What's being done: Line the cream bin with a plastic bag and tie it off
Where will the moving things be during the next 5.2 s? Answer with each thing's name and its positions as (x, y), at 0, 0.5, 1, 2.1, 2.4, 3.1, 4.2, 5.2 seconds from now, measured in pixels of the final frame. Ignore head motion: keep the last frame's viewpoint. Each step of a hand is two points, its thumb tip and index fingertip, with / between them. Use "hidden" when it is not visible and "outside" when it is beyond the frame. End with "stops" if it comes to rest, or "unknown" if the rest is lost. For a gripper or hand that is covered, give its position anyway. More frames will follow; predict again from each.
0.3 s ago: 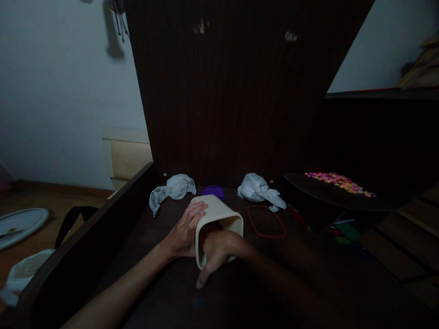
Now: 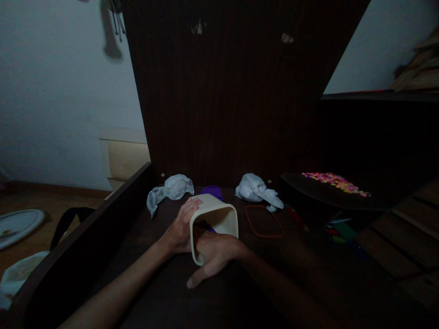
cream plastic bin: (213, 226) (214, 227) (213, 224) (210, 223) (211, 224) (208, 222) (207, 221) (213, 208)
purple cloth: (211, 230) (218, 240) hidden (208, 231) (215, 241) (207, 232) (205, 230) (204, 232)
left hand: (207, 242)/(200, 209) (207, 244)/(202, 205) (207, 240)/(200, 209) (203, 236)/(197, 204) (204, 242)/(199, 205) (202, 236)/(195, 204) (202, 236)/(194, 203) (197, 230)/(196, 200)
right hand: (192, 293)/(185, 242) (221, 305)/(211, 241) (195, 283)/(196, 257) (200, 298)/(182, 240) (219, 312)/(205, 245) (199, 307)/(183, 240) (194, 303)/(183, 245) (203, 240)/(198, 228)

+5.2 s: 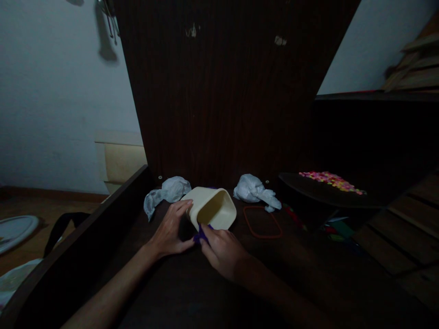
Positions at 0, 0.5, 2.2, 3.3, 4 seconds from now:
cream plastic bin: (211, 210) (205, 221) (202, 223) stops
purple cloth: (202, 235) (189, 248) hidden (193, 234) hidden
left hand: (195, 233)/(193, 203) (193, 227)/(192, 206) (195, 235)/(188, 206) (196, 233)/(190, 205) (199, 243)/(191, 207)
right hand: (201, 243)/(197, 231) (178, 274)/(179, 246) (172, 304)/(176, 239) (179, 316)/(179, 241) (181, 284)/(181, 240)

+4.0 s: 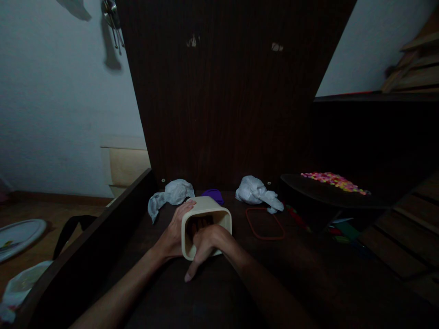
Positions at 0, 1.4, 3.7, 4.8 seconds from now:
purple cloth: hidden (201, 246) hidden (194, 237)
left hand: (202, 245)/(193, 209) (199, 241)/(193, 206) (198, 234)/(191, 207) (199, 237)/(193, 206)
right hand: (185, 285)/(185, 242) (201, 325)/(194, 245) (168, 290)/(171, 246) (175, 315)/(177, 241)

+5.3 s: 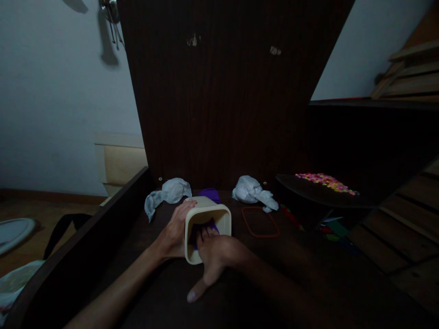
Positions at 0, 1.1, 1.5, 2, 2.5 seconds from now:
purple cloth: (204, 233) (198, 238) (195, 240) (203, 228) (197, 241)
left hand: (202, 245)/(196, 209) (204, 245)/(196, 210) (198, 237)/(191, 205) (201, 240)/(194, 206) (198, 236)/(192, 204)
right hand: (198, 308)/(194, 233) (187, 297)/(189, 251) (187, 309)/(184, 247) (196, 295)/(192, 250) (186, 277)/(180, 248)

